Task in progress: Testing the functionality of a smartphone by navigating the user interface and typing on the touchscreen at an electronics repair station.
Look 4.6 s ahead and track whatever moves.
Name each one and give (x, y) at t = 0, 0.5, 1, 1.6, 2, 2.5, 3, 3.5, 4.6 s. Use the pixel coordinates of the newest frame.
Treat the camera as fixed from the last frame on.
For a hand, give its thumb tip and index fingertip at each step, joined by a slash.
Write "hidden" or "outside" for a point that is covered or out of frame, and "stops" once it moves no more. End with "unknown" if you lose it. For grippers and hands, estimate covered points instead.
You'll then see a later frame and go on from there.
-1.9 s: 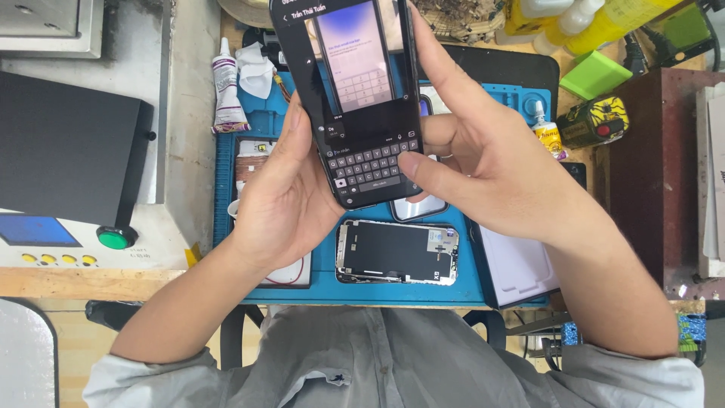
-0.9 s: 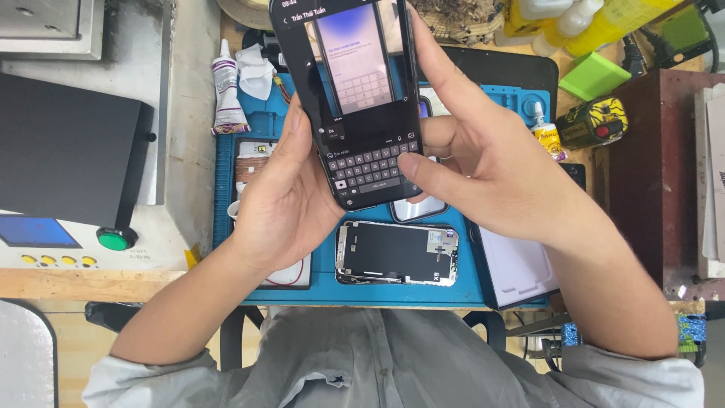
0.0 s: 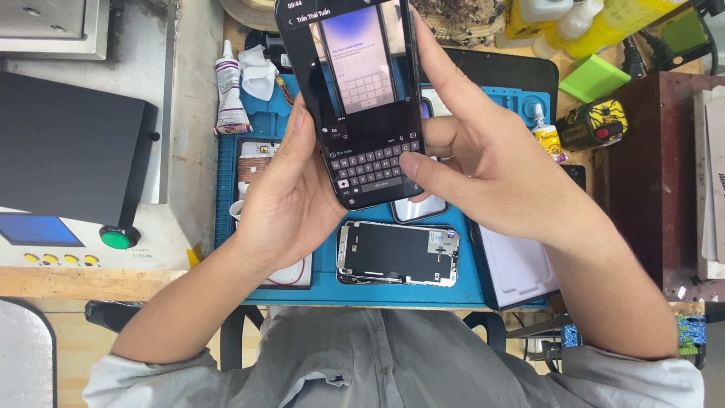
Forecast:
black smartphone showing a chat: (361, 100) (361, 100) (361, 100) (365, 100) (365, 103) (369, 107) (365, 107) (367, 112) (377, 116)
left hand: (308, 117)/(346, 71) (307, 117)/(346, 70) (308, 117)/(345, 71) (316, 130)/(348, 73) (315, 136)/(349, 82) (319, 144)/(355, 85) (314, 137)/(352, 83) (317, 146)/(356, 88) (327, 149)/(362, 92)
right hand: (401, 164)/(418, 20) (401, 164)/(419, 21) (401, 164)/(419, 22) (377, 187)/(413, 18) (379, 178)/(411, 24) (374, 191)/(413, 28) (401, 185)/(416, 33) (375, 193)/(409, 30) (365, 189)/(414, 41)

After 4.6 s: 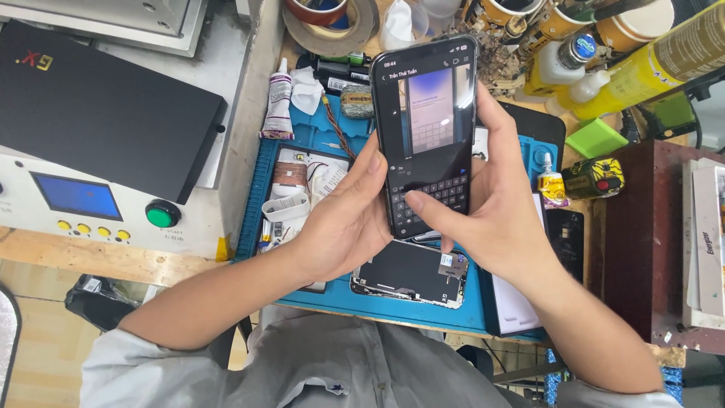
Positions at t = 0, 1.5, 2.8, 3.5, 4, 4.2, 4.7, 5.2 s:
left hand: (380, 159)/(410, 118) (377, 158)/(408, 110) (379, 160)/(412, 113) (383, 168)/(404, 125) (381, 167)/(405, 119) (370, 152)/(398, 111) (370, 153)/(393, 107) (369, 152)/(399, 110)
right hand: (410, 198)/(470, 82) (417, 208)/(471, 74) (419, 201)/(472, 78) (406, 208)/(473, 89) (438, 187)/(477, 85) (456, 185)/(480, 80) (432, 216)/(480, 73) (453, 190)/(483, 78)

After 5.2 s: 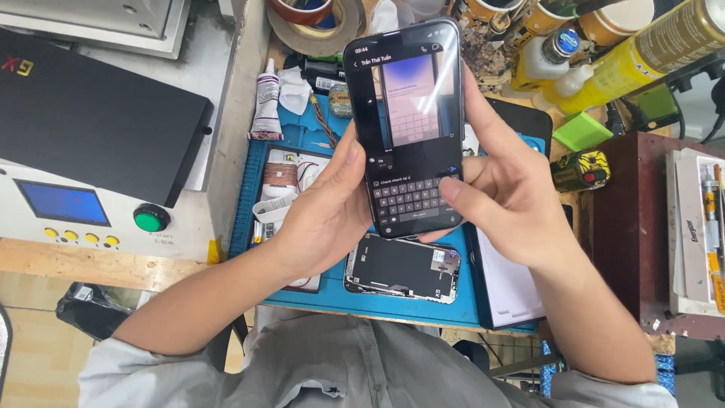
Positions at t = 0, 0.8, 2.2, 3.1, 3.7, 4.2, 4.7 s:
black smartphone showing a chat: (409, 131) (412, 133) (415, 135) (387, 120) (387, 120) (390, 109) (391, 111)
left hand: (356, 149)/(386, 107) (361, 156)/(381, 113) (368, 157)/(386, 113) (338, 124)/(363, 86) (336, 125)/(364, 88) (339, 128)/(358, 80) (341, 129)/(356, 80)
right hand: (441, 185)/(466, 73) (422, 194)/(471, 73) (417, 187)/(460, 77) (456, 149)/(452, 93) (451, 152)/(451, 92) (449, 155)/(451, 90) (437, 169)/(444, 82)

